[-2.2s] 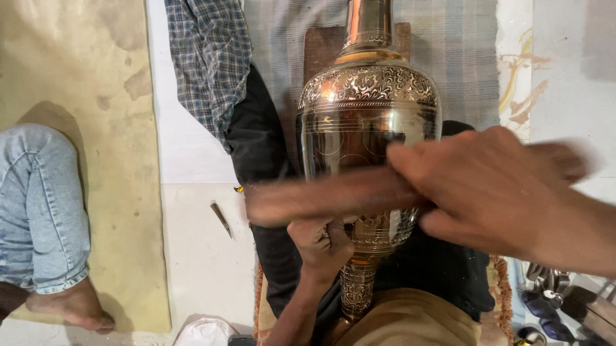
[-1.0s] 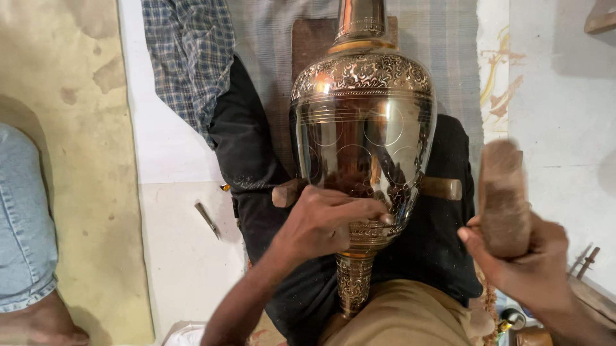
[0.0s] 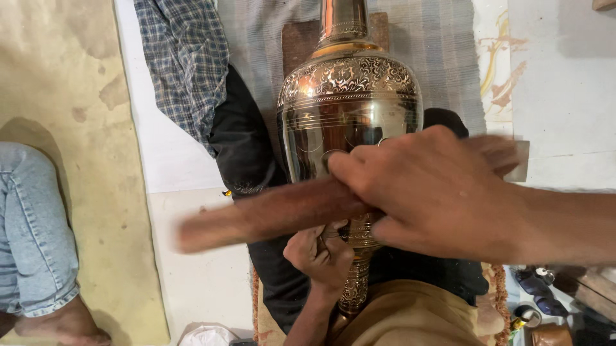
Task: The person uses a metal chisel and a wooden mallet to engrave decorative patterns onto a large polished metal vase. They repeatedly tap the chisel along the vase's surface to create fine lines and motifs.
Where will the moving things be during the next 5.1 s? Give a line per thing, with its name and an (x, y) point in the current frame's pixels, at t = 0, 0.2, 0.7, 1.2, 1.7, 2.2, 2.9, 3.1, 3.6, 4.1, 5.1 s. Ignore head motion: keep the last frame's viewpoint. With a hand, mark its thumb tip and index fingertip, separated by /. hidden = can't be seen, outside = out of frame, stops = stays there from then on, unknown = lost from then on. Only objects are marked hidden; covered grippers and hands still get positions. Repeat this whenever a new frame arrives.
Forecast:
wooden mallet stick: (348, 196) (378, 190) (440, 206) (443, 218) (405, 202) (420, 206) (379, 220) (443, 206) (375, 219) (374, 231) (411, 216)
left hand: (327, 237)/(325, 222) (331, 227)/(337, 221) (336, 224)/(346, 213) (335, 215)/(341, 223) (340, 232)/(337, 215) (338, 218)/(343, 212) (327, 230)/(325, 233) (333, 239)/(334, 224) (341, 229)/(339, 233) (361, 227)/(363, 215) (353, 206)/(361, 196)
right hand: (381, 207)/(366, 183) (408, 215)/(389, 178) (476, 227)/(463, 199) (486, 250)/(473, 212) (401, 233)/(392, 202) (454, 231)/(435, 191) (418, 243)/(397, 199) (443, 226)/(435, 204) (416, 239)/(377, 191) (417, 238)/(390, 197) (413, 246)/(417, 225)

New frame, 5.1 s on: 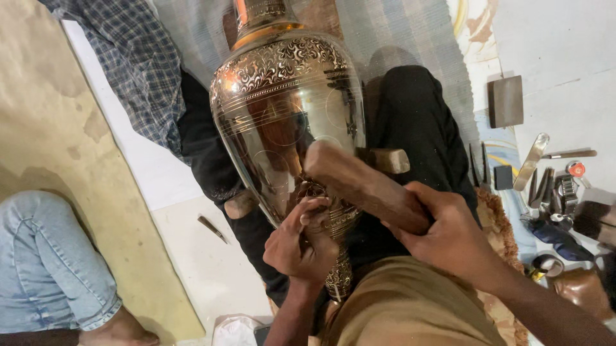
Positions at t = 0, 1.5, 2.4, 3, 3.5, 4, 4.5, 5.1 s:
wooden mallet stick: (385, 197) (427, 220) (424, 215) (437, 221) (408, 211) (412, 200) (432, 201) (454, 186)
small metal chisel: (314, 213) (366, 204) (370, 203) (367, 205) (369, 201) (370, 196) (372, 192) (361, 189)
left hand: (307, 205)/(309, 195) (330, 209)/(384, 197) (335, 193)/(389, 199) (338, 208)/(388, 199) (326, 218)/(351, 190) (326, 215)/(337, 191) (346, 194)/(392, 182) (331, 210)/(368, 177)
right hand: (391, 229)/(394, 205) (405, 223)/(415, 216) (391, 224)/(400, 220) (406, 220)/(415, 221) (421, 232)/(422, 217) (442, 229)/(439, 194) (421, 228)/(433, 213) (431, 210)/(442, 202)

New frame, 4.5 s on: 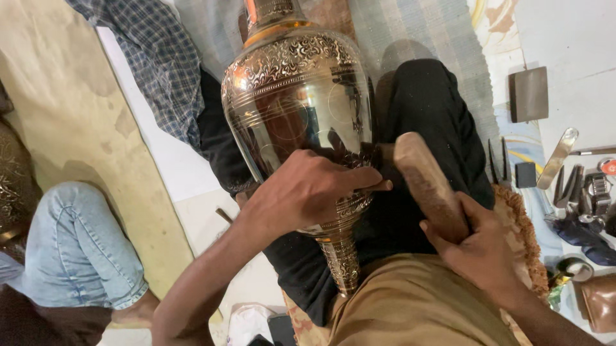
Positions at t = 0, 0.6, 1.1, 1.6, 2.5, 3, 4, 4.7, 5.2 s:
wooden mallet stick: (438, 200) (460, 185) (450, 188) (422, 157) (355, 159) (360, 128) (439, 166) (441, 214) (410, 228)
small metal chisel: (369, 187) (359, 184) (207, 214) (214, 219) (277, 184) (317, 161) (370, 164) (204, 94) hidden
large engraved metal vase: (301, 119) (301, 119) (301, 119) (301, 119) (301, 119) (301, 119) (301, 119) (301, 119) (340, 120)
left hand: (344, 189)/(388, 178) (329, 204)/(365, 172) (220, 214)/(204, 208) (226, 219)/(212, 215) (327, 184)/(319, 164) (321, 181)/(315, 158) (345, 170)/(382, 156) (195, 89)/(205, 84) (282, 87)/(291, 84)
right hand: (425, 227)/(439, 212) (435, 209)/(447, 201) (413, 216)/(420, 203) (397, 210)/(401, 169) (405, 191)/(326, 142) (422, 167)/(378, 99) (424, 215)/(446, 168) (431, 213)/(425, 202) (411, 225)/(400, 213)

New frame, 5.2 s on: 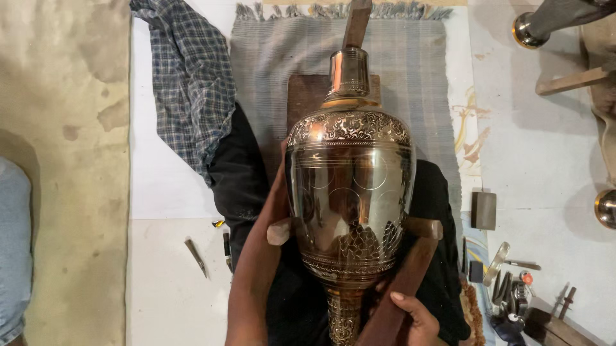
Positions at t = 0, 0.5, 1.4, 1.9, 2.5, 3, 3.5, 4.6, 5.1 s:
wooden mallet stick: (399, 293) (405, 289) (451, 284) (436, 241) (423, 239) (427, 203) (425, 206) (436, 243) (443, 229)
small metal chisel: hidden hidden (254, 157) (346, 222) (357, 235) (380, 257) (350, 238) hidden hidden
left hand: (307, 142)/(312, 142) (293, 121)/(309, 123) (266, 153)/(268, 155) (348, 231)/(350, 221) (355, 231)/(354, 222) (396, 267)/(389, 253) (368, 246)/(358, 234) (364, 236)/(365, 231) (366, 243)/(366, 230)
right hand: (402, 290)/(389, 278) (405, 284)/(402, 273) (427, 302)/(428, 295) (410, 280)/(416, 253) (431, 267)/(442, 216) (401, 261)/(396, 218) (408, 250)/(407, 220) (458, 264)/(412, 228) (463, 259)/(422, 215)

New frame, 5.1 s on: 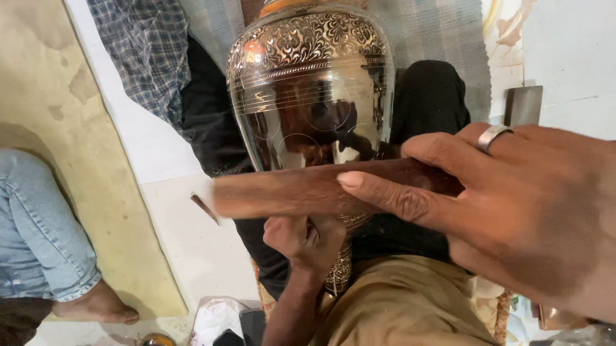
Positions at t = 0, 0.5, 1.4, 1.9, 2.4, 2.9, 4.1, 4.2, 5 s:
wooden mallet stick: (395, 185) (458, 202) (429, 191) (383, 205) (441, 199) (468, 220) (445, 165) (414, 170) (370, 191)
small metal chisel: hidden (376, 184) hidden hidden (370, 155) (390, 183) (347, 176) hidden hidden
left hand: (325, 198)/(321, 184) (349, 195)/(376, 185) (338, 187)/(374, 168) (331, 202)/(316, 194) (352, 174)/(374, 141) (353, 171)/(408, 171) (324, 203)/(333, 177) (322, 205)/(333, 182) (312, 200)/(304, 190)
right hand: (432, 217)/(352, 178) (455, 234)/(465, 195) (455, 221)/(478, 175) (444, 228)/(361, 203) (420, 235)/(441, 193) (432, 233)/(451, 215) (464, 205)/(471, 129) (463, 211)/(430, 146) (445, 229)/(397, 170)

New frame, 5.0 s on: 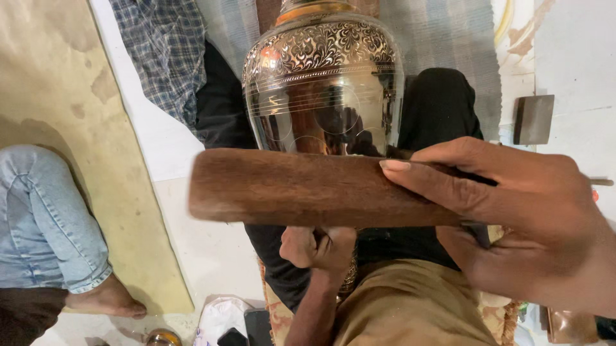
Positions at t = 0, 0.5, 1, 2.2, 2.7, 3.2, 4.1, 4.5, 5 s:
wooden mallet stick: (371, 191) (376, 196) (448, 200) (447, 219) (449, 210) (399, 184) (397, 184) (447, 184) (382, 189)
left hand: (317, 201)/(309, 190) (326, 200)/(326, 192) (333, 209)/(349, 187) (349, 183)/(402, 188) (335, 204)/(381, 176) (313, 202)/(317, 203) (319, 193)/(310, 188) (332, 188)/(319, 181) (339, 196)/(325, 182)
right hand: (445, 231)/(396, 171) (425, 202)/(359, 167) (463, 226)/(470, 165) (431, 240)/(453, 209) (457, 244)/(467, 198) (479, 218)/(416, 163) (443, 219)/(377, 163) (426, 206)/(346, 192) (444, 204)/(368, 151)

